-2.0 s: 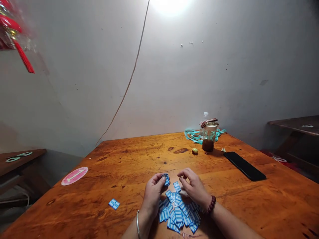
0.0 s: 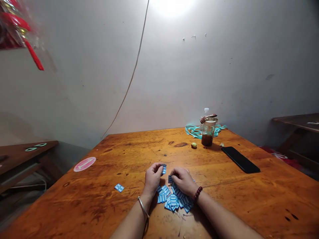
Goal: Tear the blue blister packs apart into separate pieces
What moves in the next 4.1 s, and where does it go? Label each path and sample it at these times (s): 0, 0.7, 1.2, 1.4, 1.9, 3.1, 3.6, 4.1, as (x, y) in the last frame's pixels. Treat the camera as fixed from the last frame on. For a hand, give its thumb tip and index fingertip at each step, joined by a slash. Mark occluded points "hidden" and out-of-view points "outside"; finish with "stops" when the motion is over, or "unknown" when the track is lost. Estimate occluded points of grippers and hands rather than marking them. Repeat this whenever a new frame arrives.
small stack of blue blister pieces: (163, 167) (171, 171) (170, 170) (169, 170) (164, 165) (166, 170) (171, 172) (172, 172)
left hand: (164, 167)/(165, 166) (170, 171)/(171, 170) (169, 170)/(169, 169) (170, 172)/(170, 170) (163, 167)/(163, 165) (166, 170)/(166, 168) (171, 173)/(172, 170) (172, 173)/(172, 169)
right hand: (174, 177)/(171, 178) (174, 170)/(173, 171) (174, 171)/(175, 173) (175, 170)/(174, 172) (177, 190)/(174, 184) (176, 182)/(173, 183) (174, 171)/(175, 174) (175, 170)/(176, 173)

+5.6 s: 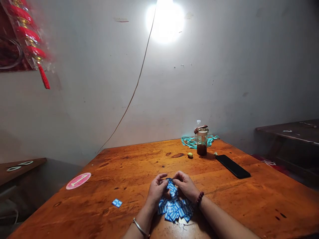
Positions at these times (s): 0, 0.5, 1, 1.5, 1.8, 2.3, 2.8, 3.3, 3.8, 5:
small stack of blue blister pieces: (169, 181) (170, 181) (170, 181) (171, 182) (171, 181) (168, 180) (172, 180) (171, 181) (170, 181) (153, 174)
pile of blue blister packs: (175, 208) (175, 208) (175, 208) (175, 208) (175, 208) (175, 208) (175, 208) (175, 208) (175, 208) (174, 218)
left hand: (169, 180)/(167, 176) (167, 183)/(168, 183) (169, 180)/(169, 179) (170, 182)/(171, 184) (171, 180)/(172, 183) (168, 178)/(168, 175) (172, 181)/(171, 184) (172, 182)/(171, 181) (167, 176)/(170, 178) (152, 174)/(151, 172)
right hand: (173, 180)/(175, 181) (173, 180)/(175, 181) (173, 181)/(175, 182) (174, 180)/(176, 181) (173, 178)/(175, 179) (176, 176)/(177, 179) (174, 179)/(176, 180) (173, 182)/(175, 183) (173, 179)/(174, 180) (168, 213)/(163, 210)

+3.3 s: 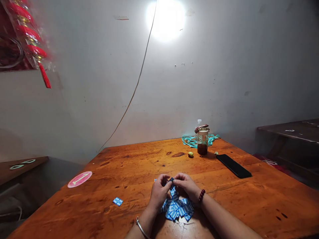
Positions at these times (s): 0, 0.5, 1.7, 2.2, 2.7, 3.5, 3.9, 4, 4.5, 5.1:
small stack of blue blister pieces: (171, 180) (170, 180) (152, 173) (168, 183) (169, 183) stops
pile of blue blister packs: (177, 207) (177, 207) (174, 217) (177, 215) stops
left hand: (173, 181)/(171, 180) (167, 175)/(171, 177) (153, 173)/(151, 171) (168, 179)/(169, 181) (168, 180)/(169, 181) (171, 181)/(173, 180) (171, 181)/(173, 182) (170, 180)/(172, 182) (170, 181)/(170, 183) (168, 178)/(172, 182)
right hand: (173, 181)/(175, 182) (173, 178)/(174, 180) (168, 212)/(164, 209) (172, 180)/(170, 183) (173, 181)/(171, 179) (174, 178)/(171, 180) (174, 179)/(170, 176) (174, 180)/(171, 173) (172, 184)/(170, 178) (174, 179)/(173, 183)

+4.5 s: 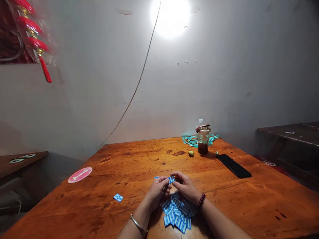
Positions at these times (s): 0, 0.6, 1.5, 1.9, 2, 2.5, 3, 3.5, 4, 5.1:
blue blister piece: hidden hidden hidden hidden hidden hidden hidden hidden (175, 193) (167, 175)
left hand: (170, 178)/(170, 181) (168, 176)/(172, 180) (171, 180)/(172, 184) (172, 181)/(172, 183) (171, 179)/(170, 181) (151, 168)/(151, 167) (148, 169)/(148, 167) (151, 170)/(151, 168) (176, 195)/(177, 192) (170, 177)/(170, 179)
right hand: (173, 182)/(170, 176) (175, 176)/(174, 180) (173, 178)/(174, 181) (174, 177)/(175, 180) (175, 176)/(175, 178) (174, 173)/(175, 175) (175, 177)/(173, 179) (175, 173)/(174, 167) (188, 188)/(186, 186) (184, 188)/(181, 186)

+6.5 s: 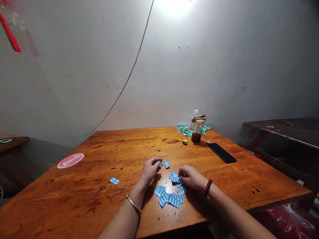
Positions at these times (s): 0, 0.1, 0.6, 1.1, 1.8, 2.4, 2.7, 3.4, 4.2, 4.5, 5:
pile of blue blister packs: (171, 192) (172, 191) (171, 191) (175, 189) (176, 192) (177, 188) (176, 188) (176, 188) (173, 187) stops
right hand: (184, 178)/(180, 178) (187, 176)/(184, 177) (181, 174)/(179, 174) (191, 168)/(188, 169) (177, 183)/(177, 185) (177, 203)/(172, 202) (183, 185)/(179, 186) (186, 188)/(182, 189) (188, 173)/(185, 171) (184, 173)/(183, 172) (186, 167)/(187, 169)

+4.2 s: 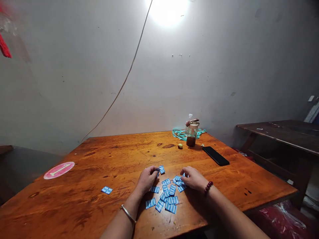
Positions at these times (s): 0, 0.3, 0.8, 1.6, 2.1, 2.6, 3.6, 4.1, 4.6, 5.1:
blue blister piece: hidden hidden hidden hidden hidden hidden hidden hidden (182, 174) (173, 170)
right hand: (183, 178)/(181, 176) (180, 178)/(179, 177) (182, 172)/(182, 174) (190, 184)/(188, 180) (195, 175)/(192, 175) (192, 170)/(189, 169) (162, 170)/(164, 174) (162, 170)/(165, 175) (186, 171)/(185, 171) (176, 169)/(177, 170)

